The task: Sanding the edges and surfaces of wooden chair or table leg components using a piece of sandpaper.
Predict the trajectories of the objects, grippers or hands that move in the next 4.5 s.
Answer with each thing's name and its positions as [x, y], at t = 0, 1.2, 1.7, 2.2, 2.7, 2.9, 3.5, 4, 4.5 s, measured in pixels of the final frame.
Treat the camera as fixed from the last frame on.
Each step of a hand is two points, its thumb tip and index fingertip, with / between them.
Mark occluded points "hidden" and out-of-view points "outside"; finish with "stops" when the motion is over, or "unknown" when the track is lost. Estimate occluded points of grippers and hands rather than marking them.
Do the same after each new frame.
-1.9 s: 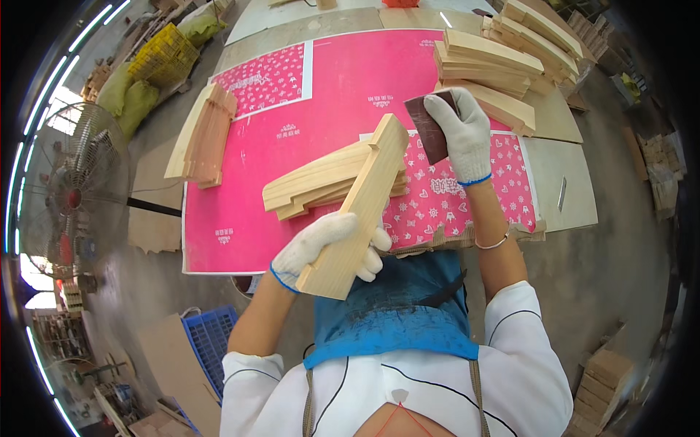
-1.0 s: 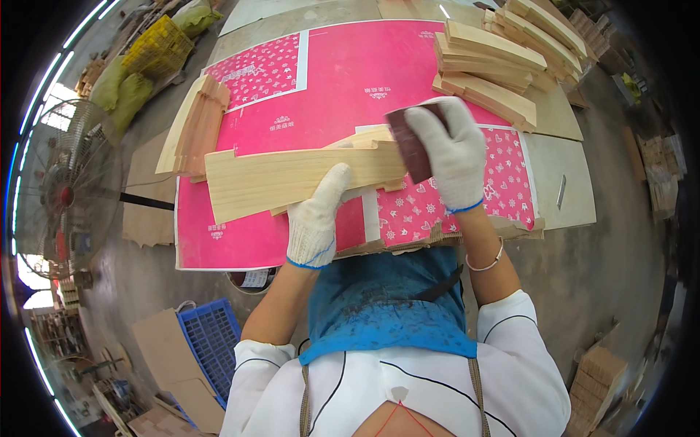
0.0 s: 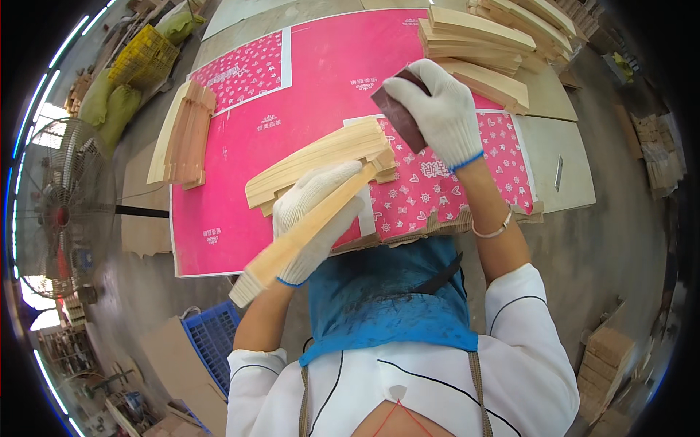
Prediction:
dark brown sandpaper: [401, 111] [356, 148] [368, 132] [402, 95] [399, 110] [400, 110] [253, 101] [198, 88] [219, 70]
notched pale wooden leg piece: [308, 227] [254, 176] [263, 167] [159, 130] [174, 131] [171, 130] [174, 122] [173, 118] [177, 113]
left hand: [356, 205]/[356, 170] [297, 162]/[310, 143] [291, 198]/[283, 151] [172, 143]/[161, 119] [177, 131]/[162, 119] [182, 138]/[163, 120] [186, 136]/[167, 118] [187, 136]/[170, 117] [189, 132]/[174, 119]
right hand: [386, 86]/[393, 87] [344, 124]/[353, 120] [356, 106]/[362, 109] [401, 68]/[400, 74] [398, 85]/[396, 91] [399, 87]/[397, 92] [239, 93]/[249, 91] [200, 93]/[205, 87] [214, 77]/[218, 77]

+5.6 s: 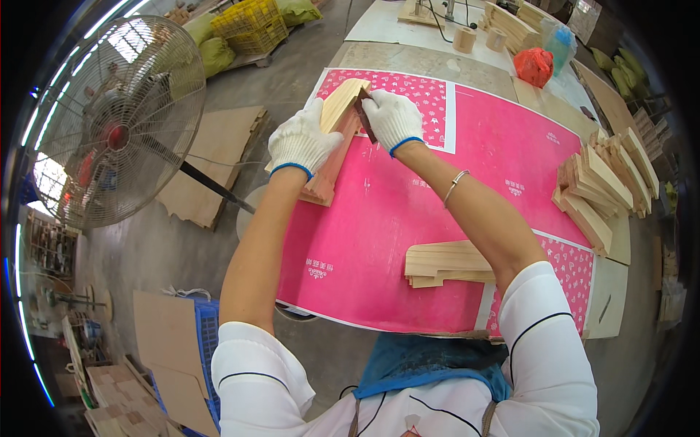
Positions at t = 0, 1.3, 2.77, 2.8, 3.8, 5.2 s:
dark brown sandpaper: [365, 115] hidden [511, 296] [510, 297] [514, 227] [566, 235]
notched pale wooden leg piece: [331, 114] [331, 131] [319, 123] stops
notched pale wooden leg piece: [455, 258] [455, 258] [477, 252] [477, 252] [474, 248] [474, 269]
left hand: [334, 138]/[320, 107] [329, 121]/[322, 106] [475, 272]/[487, 227] [475, 270]/[487, 226] [479, 271]/[475, 226] [468, 297]/[482, 242]
right hand: [363, 100]/[369, 106] [330, 169]/[325, 159] [525, 278]/[518, 273] [521, 282]/[516, 277] [519, 224]/[510, 222] [574, 221]/[565, 216]

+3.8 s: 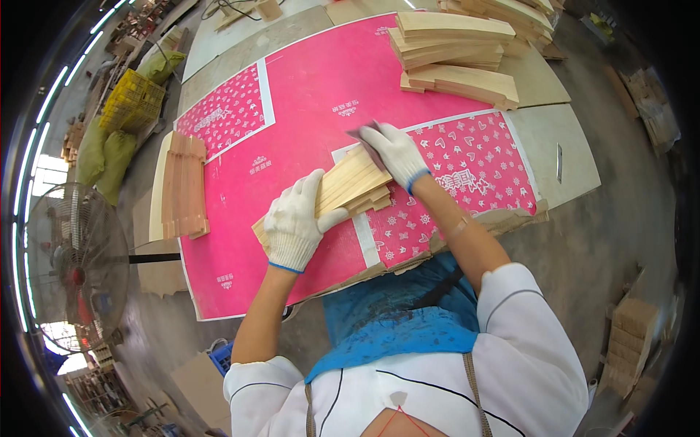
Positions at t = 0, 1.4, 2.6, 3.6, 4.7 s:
dark brown sandpaper: [370, 143] [392, 122] [377, 163] [350, 185] [363, 192]
notched pale wooden leg piece: [328, 192] [316, 216] [300, 236] [294, 192] [260, 242]
left hand: [344, 211]/[315, 173] [330, 245]/[300, 192] [332, 227]/[324, 206] [325, 218]/[322, 207] [311, 247]/[304, 222]
right hand: [366, 140]/[367, 141] [383, 102]/[380, 103] [370, 143]/[376, 129] [344, 170]/[352, 162] [352, 179]/[346, 179]

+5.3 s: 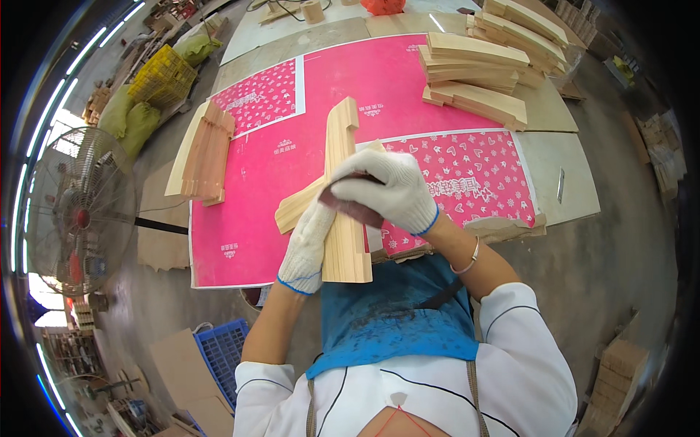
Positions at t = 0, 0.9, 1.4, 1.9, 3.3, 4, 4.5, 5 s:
dark brown sandpaper: [350, 203] [454, 149] [405, 158] [405, 153] [446, 141] [439, 165] [441, 144] [405, 114]
notched pale wooden leg piece: [343, 194] [368, 173] [366, 167] [367, 167] [354, 166] [363, 177] [333, 135] [371, 192]
left hand: [323, 199]/[335, 188] [360, 181]/[355, 156] [363, 199]/[347, 147] [362, 195]/[350, 146] [334, 173]/[337, 145] [361, 202]/[347, 159] [326, 193]/[307, 146] [352, 244]/[351, 200]
right hand: [350, 176]/[349, 164] [451, 134]/[452, 129] [404, 150]/[409, 144] [399, 148]/[406, 143] [446, 122]/[441, 125] [440, 146]/[441, 149] [434, 124]/[439, 123] [390, 119]/[391, 121]

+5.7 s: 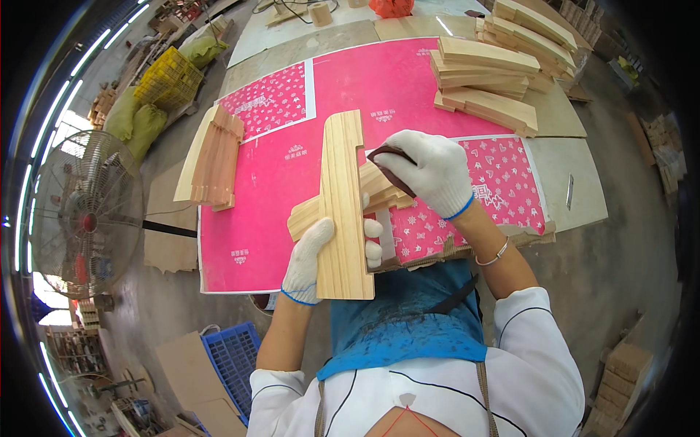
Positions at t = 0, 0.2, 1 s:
dark brown sandpaper: [393, 168] [377, 161] [443, 161]
notched pale wooden leg piece: [343, 205] [350, 209] [186, 147]
left hand: [325, 217]/[361, 200] [338, 221]/[367, 207] [178, 148]/[172, 135]
right hand: [382, 153]/[390, 145] [376, 161]/[384, 154] [440, 142]/[439, 142]

